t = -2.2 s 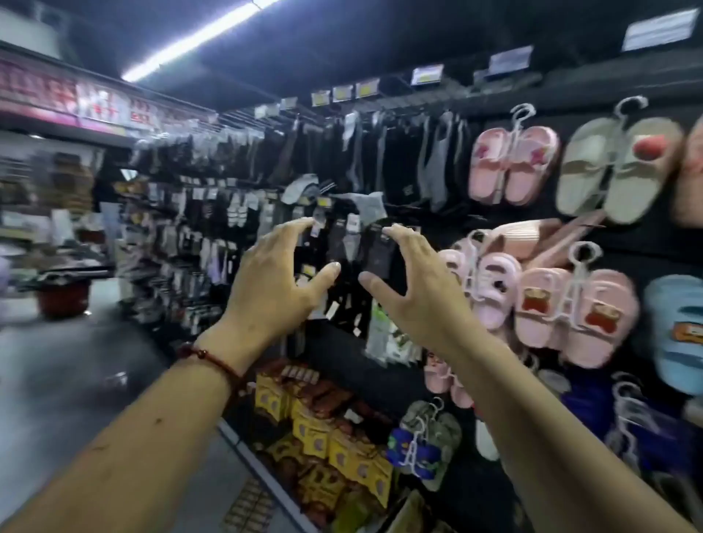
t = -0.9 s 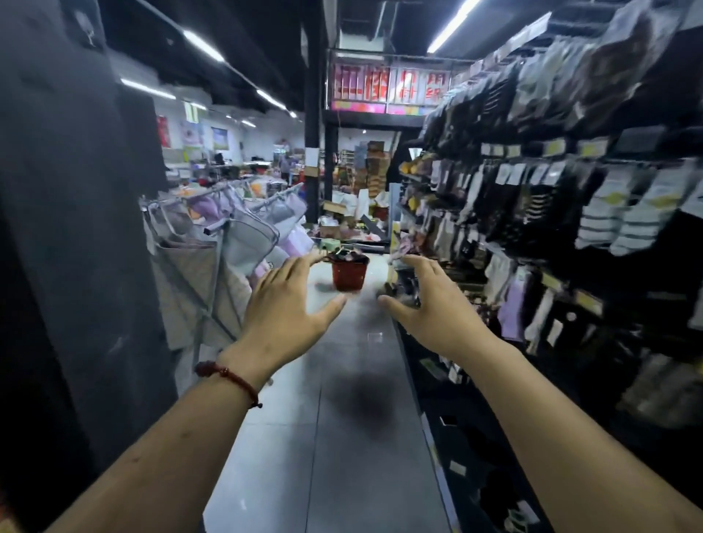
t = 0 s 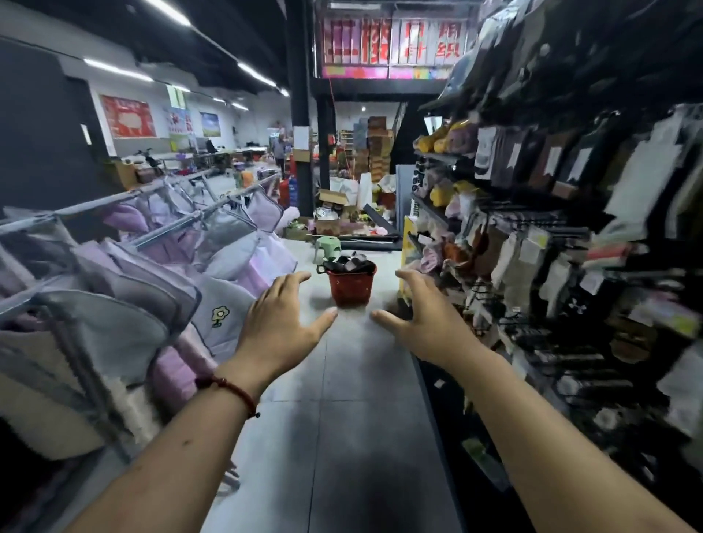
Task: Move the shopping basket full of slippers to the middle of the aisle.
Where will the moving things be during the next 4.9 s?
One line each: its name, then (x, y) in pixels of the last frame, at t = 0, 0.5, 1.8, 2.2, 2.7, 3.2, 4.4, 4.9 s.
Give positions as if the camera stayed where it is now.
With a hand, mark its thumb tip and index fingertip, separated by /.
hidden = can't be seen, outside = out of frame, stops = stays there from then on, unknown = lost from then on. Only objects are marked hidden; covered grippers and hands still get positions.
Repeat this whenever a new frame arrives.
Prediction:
red shopping basket: (351, 284) (351, 284) (351, 284) (351, 284) (351, 284) (349, 284) (363, 248) (375, 265)
white plastic slipper hanger: hidden hidden (335, 261) (335, 261) (335, 261) (335, 261) (357, 214) (381, 220)
black slipper: hidden hidden (332, 267) (332, 267) (332, 267) (332, 267) (349, 220) (367, 228)
black slipper: hidden hidden (336, 260) (336, 260) (336, 260) (335, 259) (365, 215) (389, 219)
left hand: (335, 311)/(309, 274) (342, 236)/(326, 225) (331, 211)/(325, 211) (328, 214)/(325, 215) (332, 232)/(329, 234) (323, 260)/(325, 263) (350, 213)/(350, 220) (384, 218)/(383, 228)
right hand: (370, 311)/(397, 270) (357, 239)/(368, 223) (347, 213)/(354, 211) (348, 216)/(356, 216) (359, 230)/(364, 231) (368, 260)/(372, 262) (383, 222)/(383, 225) (383, 237)/(382, 243)

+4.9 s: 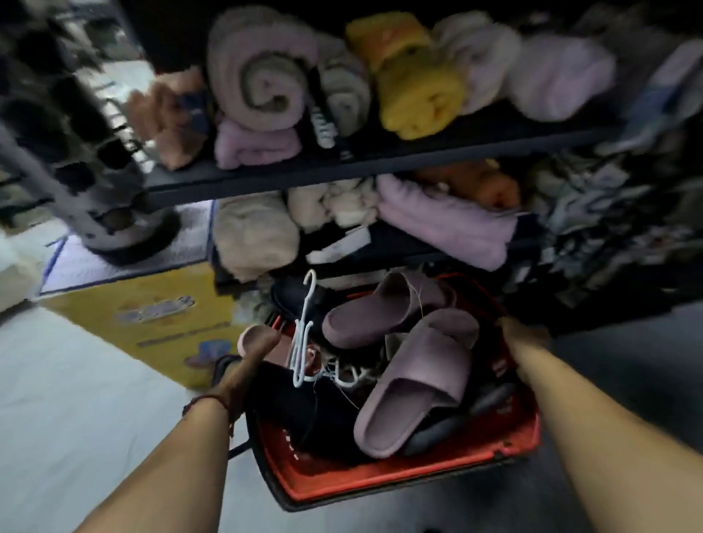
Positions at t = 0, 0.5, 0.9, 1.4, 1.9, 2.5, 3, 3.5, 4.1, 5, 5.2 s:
red shopping basket: (390, 393) (644, 428) outside outside outside outside outside outside outside outside outside
white plastic slipper hanger: (302, 335) (610, 306) outside outside outside outside outside outside outside outside outside
black slipper: (305, 407) (559, 374) outside outside outside outside outside outside outside outside outside
black slipper: (308, 300) (639, 286) outside outside outside outside outside outside outside outside outside
left hand: (269, 326)/(274, 343) (613, 313)/(566, 319) outside outside outside outside outside outside outside outside outside
right hand: (500, 319)/(503, 331) outside outside outside outside outside outside outside outside outside outside

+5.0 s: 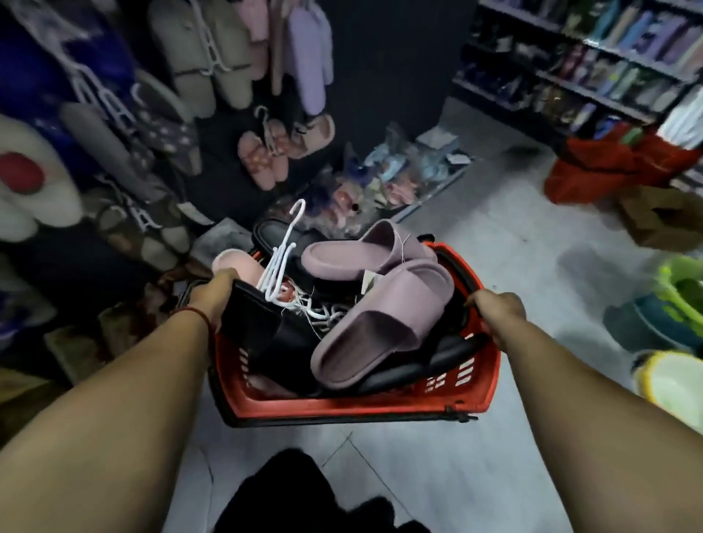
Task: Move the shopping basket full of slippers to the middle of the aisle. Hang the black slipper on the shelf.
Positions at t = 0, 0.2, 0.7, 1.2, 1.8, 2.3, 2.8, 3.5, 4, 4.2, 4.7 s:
red shopping basket: (354, 339) (320, 317) (218, 347) (198, 490) outside outside (355, 517) stops
white plastic slipper hanger: (279, 259) (232, 255) (70, 364) outside outside outside outside outside outside outside outside
black slipper: (271, 332) (242, 330) (149, 419) outside outside outside outside outside outside outside outside
black slipper: (288, 245) (236, 242) (59, 338) outside outside outside outside stops
left hand: (239, 274)/(238, 287) (189, 284)/(189, 304) (36, 416)/(66, 432) outside outside outside outside outside outside outside outside
right hand: (464, 304)/(469, 310) (410, 260)/(416, 264) (263, 242)/(274, 248) (139, 376)/(149, 363) (222, 518)/(224, 507) (267, 505)/(263, 494) (300, 522)/(289, 529) outside outside outside outside

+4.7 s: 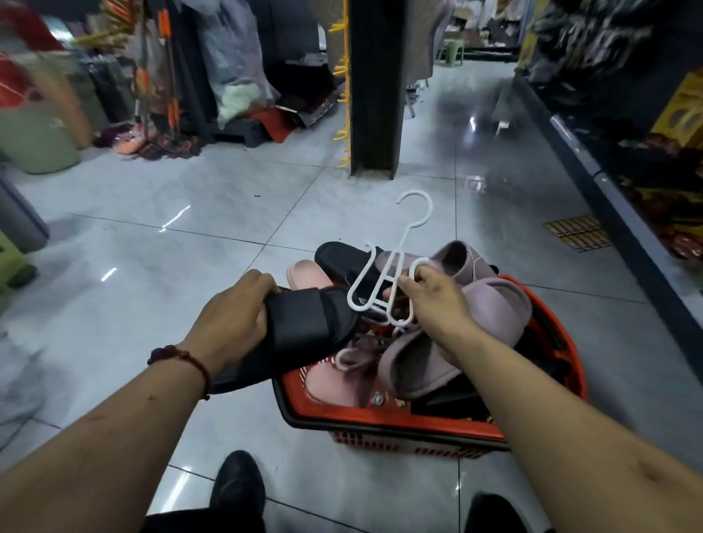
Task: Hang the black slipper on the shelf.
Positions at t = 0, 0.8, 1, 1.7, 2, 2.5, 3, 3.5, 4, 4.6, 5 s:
white plastic slipper hanger: (392, 267) (354, 289) (331, 289) (291, 299) (286, 316) (276, 315) (278, 288) (286, 268) (301, 257) (326, 269) (424, 231)
black slipper: (288, 333) (323, 301) (331, 302) (321, 311) (327, 322) (322, 307) (325, 300) (331, 284) (327, 295) (340, 316) (421, 286)
left hand: (259, 303)/(274, 298) (307, 281)/(295, 268) (294, 291)/(301, 284) (294, 311)/(269, 314) (293, 328)/(271, 328) (277, 330)/(282, 336) (280, 292)/(278, 297) (292, 260)/(281, 280) (305, 255)/(282, 283) (330, 268)/(301, 282) (327, 267)/(327, 274)
right hand: (401, 279)/(401, 292) (368, 287)/(363, 303) (345, 288)/(340, 307) (340, 302)/(315, 292) (338, 307)/(345, 292) (343, 286)/(342, 285) (357, 294)/(352, 291) (362, 305)/(368, 287) (325, 264)/(335, 262) (332, 274)/(349, 287) (436, 233)/(441, 243)

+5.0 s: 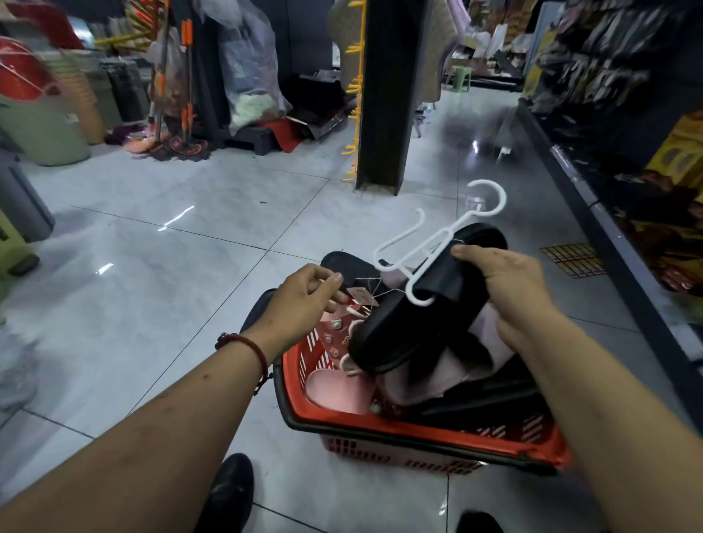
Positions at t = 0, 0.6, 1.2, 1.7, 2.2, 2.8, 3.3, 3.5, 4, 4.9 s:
white plastic slipper hanger: (434, 247) (459, 293) (422, 320) (418, 296) (382, 304) (386, 281) (368, 290) (375, 285) (374, 275) (659, 148)
black slipper: (428, 299) (474, 347) (474, 372) (455, 348) (419, 350) (416, 320) (405, 320) (407, 318) (414, 316) (693, 209)
black slipper: (354, 274) (378, 274) (373, 255) (365, 264) (356, 270) (369, 293) (347, 316) (337, 309) (326, 309) hidden
left hand: (340, 275)/(338, 282) (351, 289)/(353, 271) (378, 266)/(363, 273) (331, 263)/(329, 283) (348, 263)/(336, 271) (363, 332)/(332, 342) (368, 356)/(356, 270) (369, 341)/(361, 281) (361, 325)/(352, 276) (653, 125)/(559, 99)
right hand: (446, 250)/(450, 259) (472, 285)/(483, 302) (427, 280)/(444, 299) (432, 260)/(443, 277) (397, 270)/(405, 275) (411, 251)/(416, 264) (386, 253)/(394, 263) (394, 254)/(402, 262) (396, 286)/(413, 246) (695, 177)/outside

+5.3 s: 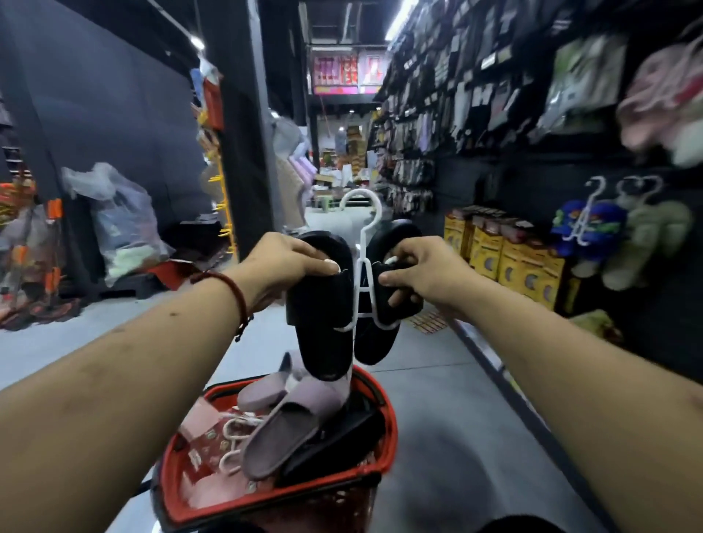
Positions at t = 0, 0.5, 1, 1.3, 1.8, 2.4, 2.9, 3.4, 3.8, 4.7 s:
white plastic slipper hanger: (362, 273) (672, 277) outside hidden hidden hidden hidden hidden hidden hidden
black slipper: (384, 292) (695, 339) hidden hidden hidden hidden hidden hidden hidden hidden
black slipper: (322, 303) (578, 314) outside outside hidden outside outside hidden hidden hidden
left hand: (337, 274)/(331, 266) (606, 252)/(599, 259) outside outside unknown
right hand: (381, 277)/(386, 269) (688, 288)/(697, 283) outside unknown

